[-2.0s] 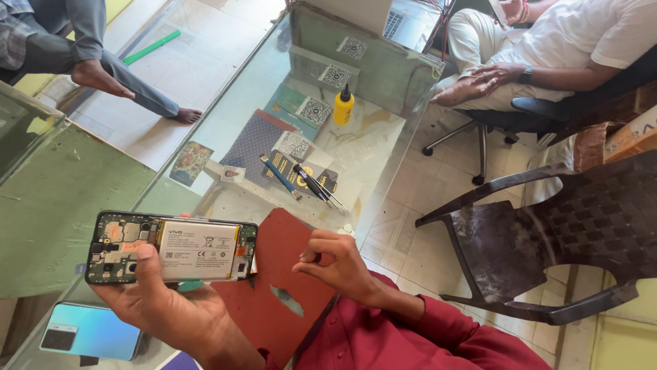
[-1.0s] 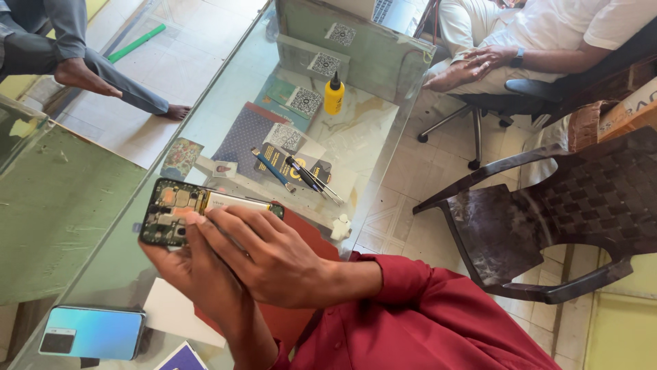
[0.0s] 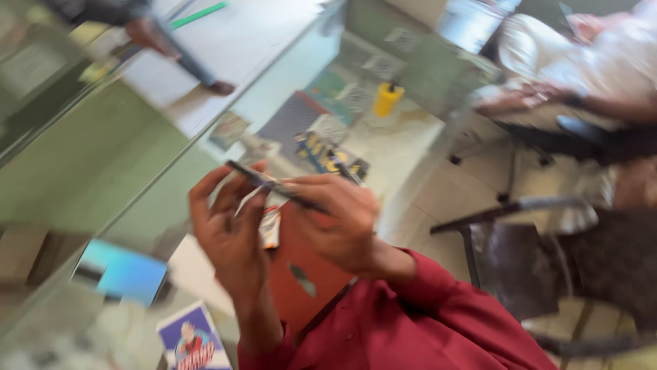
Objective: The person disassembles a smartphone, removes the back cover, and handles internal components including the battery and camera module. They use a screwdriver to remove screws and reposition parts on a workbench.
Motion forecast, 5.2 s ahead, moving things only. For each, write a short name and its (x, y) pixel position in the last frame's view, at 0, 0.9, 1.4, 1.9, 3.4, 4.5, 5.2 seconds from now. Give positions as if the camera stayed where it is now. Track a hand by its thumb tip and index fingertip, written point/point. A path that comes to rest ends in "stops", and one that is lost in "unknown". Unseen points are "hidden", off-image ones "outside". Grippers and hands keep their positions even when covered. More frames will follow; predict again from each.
opened smartphone with exposed battery: (277, 188) (285, 266) (282, 280) (272, 240) (268, 246) (255, 235) (256, 232)
left hand: (264, 196)/(227, 171) (282, 291)/(288, 281) (283, 295)/(300, 286) (297, 252)/(284, 238) (279, 257)/(272, 237) (274, 240)/(266, 225) (269, 238)/(260, 224)
right hand: (295, 202)/(294, 187) (300, 255)/(304, 257) (298, 268)/(307, 264) (300, 250)/(304, 223) (315, 242)/(311, 237) (298, 236)/(300, 235) (291, 233)/(291, 232)

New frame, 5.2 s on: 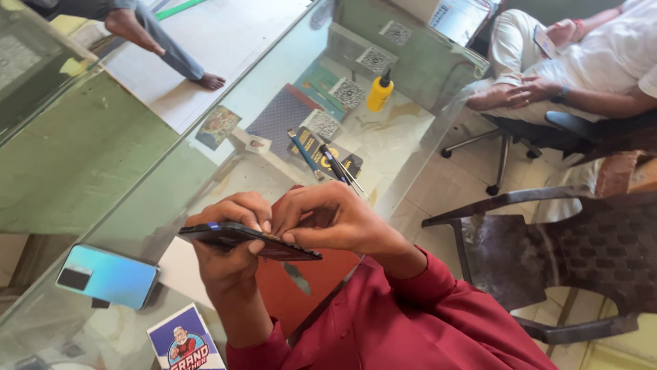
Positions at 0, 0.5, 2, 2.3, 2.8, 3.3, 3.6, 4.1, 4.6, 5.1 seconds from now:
opened smartphone with exposed battery: (251, 239) (256, 237) (264, 199) (259, 200) (293, 197) (310, 223) (310, 225) (246, 210) (251, 205) (248, 202)
left hand: (265, 245)/(255, 231) (268, 246)/(259, 227) (261, 177)/(254, 175) (258, 181)/(256, 175) (277, 205)/(237, 180) (276, 237)/(247, 224) (276, 243)/(248, 233) (185, 216)/(178, 205) (190, 197)/(197, 192) (191, 197)/(197, 190)
right hand: (288, 240)/(287, 238) (292, 238)/(293, 238) (313, 194)/(301, 182) (310, 212)/(304, 199) (336, 210)/(334, 200) (352, 230)/(357, 223) (352, 231)/(356, 222) (353, 201)/(319, 187) (342, 205)/(309, 189) (318, 227)/(304, 190)

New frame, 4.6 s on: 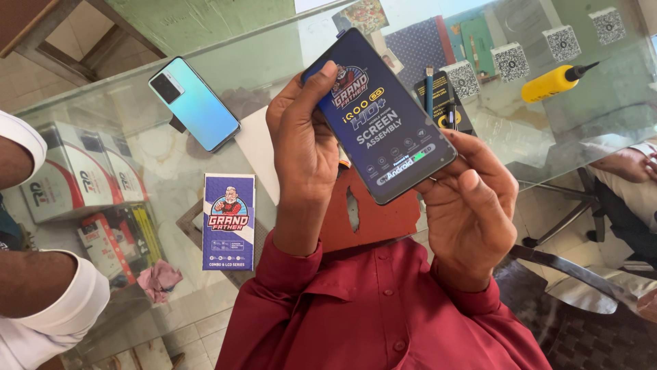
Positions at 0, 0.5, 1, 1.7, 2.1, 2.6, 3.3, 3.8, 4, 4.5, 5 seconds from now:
opened smartphone with exposed battery: (378, 116) (378, 111) (352, 99) (358, 119) (354, 118) (365, 124) (372, 168) (408, 125) (398, 158) (349, 210) (347, 198)
left hand: (323, 72)/(330, 70) (323, 72)/(329, 69) (294, 78)/(309, 48) (295, 87)/(309, 71) (294, 87)/(303, 70) (294, 108)/(274, 68) (289, 141)/(280, 120) (339, 118)/(299, 85) (328, 144)/(317, 110) (318, 213)/(305, 208) (313, 211)/(311, 200)
right hand: (477, 173)/(443, 136) (441, 179)/(442, 134) (401, 159)/(443, 142) (403, 178)/(440, 176) (411, 179)/(440, 183) (447, 184)/(483, 184) (474, 203)/(498, 182) (459, 164)/(486, 152) (460, 176)/(483, 176) (385, 209)/(392, 218) (377, 200)/(381, 206)

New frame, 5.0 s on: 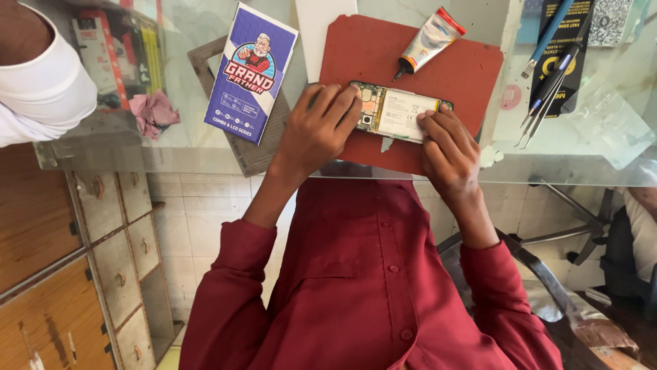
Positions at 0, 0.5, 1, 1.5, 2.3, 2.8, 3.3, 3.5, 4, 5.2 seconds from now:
opened smartphone with exposed battery: (395, 113) (398, 114) (396, 110) (400, 104) (380, 87) (406, 99) (407, 99) (403, 98) (398, 100) (379, 98)
light blue phone back cover: outside outside outside outside outside outside (346, 27) (340, 28) (338, 30) (438, 99)
black phone case: hidden hidden hidden hidden hidden outside (340, 35) (336, 33) (330, 37) (343, 39)
left hand: (351, 113)/(354, 98) (388, 145)/(397, 129) (387, 142)/(392, 128) (397, 130)/(401, 120) (409, 121)/(415, 111) (403, 123)/(405, 115) (401, 123)/(404, 114) (398, 123)/(401, 115) (397, 120)/(398, 109) (396, 123)/(399, 108)
right hand: (426, 129)/(428, 137) (425, 145)/(423, 142) (426, 149)/(420, 138) outside outside (325, 23)/outside (383, 58)/outside (370, 56)/outside (358, 66)/outside (455, 149)/(451, 86)

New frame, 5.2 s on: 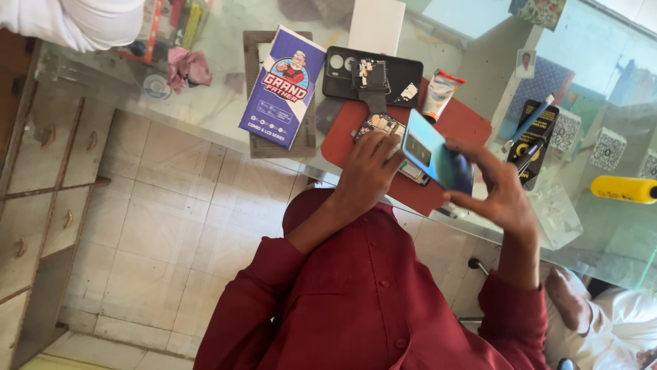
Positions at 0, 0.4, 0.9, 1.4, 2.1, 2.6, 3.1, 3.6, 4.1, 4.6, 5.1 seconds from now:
opened smartphone with exposed battery: (388, 139) (395, 149) (404, 151) stops
light blue phone back cover: (437, 154) (463, 164) (462, 141) (468, 149) stops
black motherboard cover plate: (371, 79) (371, 79) (371, 79) (369, 80) (367, 80) (363, 76) (373, 109) (384, 147) (386, 152) (371, 163) (370, 176)
left hand: (396, 164)/(402, 152) (388, 173)/(392, 160) (372, 134)/(371, 112) (373, 87)/(368, 57) (368, 86)/(367, 53) (366, 76)/(359, 64) (367, 59)/(361, 57) (380, 144)/(385, 126) (374, 158)/(373, 160) (355, 169)/(354, 168) (354, 180)/(353, 159)
right hand: (442, 199)/(451, 146) (458, 199)/(482, 158) (442, 166)/(480, 144) outside/(480, 367) outside/(607, 369) (526, 364)/outside (465, 325)/(494, 348) (377, 160)/(388, 135) (383, 167)/(404, 140) (369, 177)/(379, 159) (377, 190)/(387, 184)

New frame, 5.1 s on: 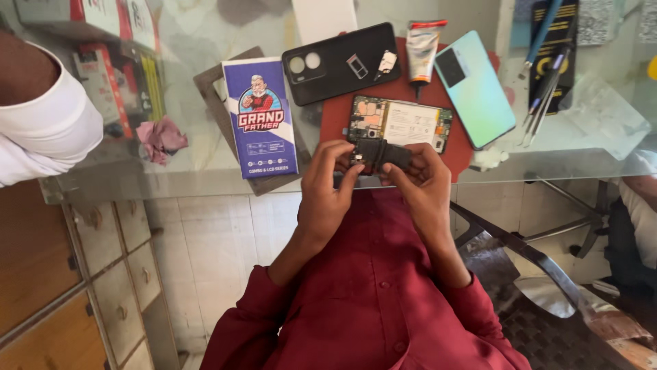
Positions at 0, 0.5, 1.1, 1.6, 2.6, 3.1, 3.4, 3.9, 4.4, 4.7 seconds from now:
black motherboard cover plate: (376, 155) (389, 191) (383, 127) (382, 129) (379, 129) (386, 126) (384, 124) (379, 121) (376, 115) (377, 112)
small black and white speaker module: (387, 63) (387, 63) (387, 63) (387, 63) (387, 63) (387, 63) (388, 68) (427, 91) hidden hidden
left hand: (360, 166)/(351, 146) (368, 195)/(363, 179) (360, 134)/(360, 114) (355, 135)/(358, 116) (370, 159)/(365, 118) (389, 167)/(381, 121) (400, 167)/(381, 125) (405, 166)/(382, 118) (405, 158)/(380, 115) (406, 155)/(381, 113)
right hand: (388, 166)/(397, 155) (399, 201)/(408, 193) (390, 131)/(403, 122) (383, 135)/(399, 119) (394, 152)/(380, 128) (421, 102)/(409, 90) (395, 74)/(383, 57) (438, 77)/(440, 73) (375, 56)/(376, 50) (384, 50)/(387, 42)

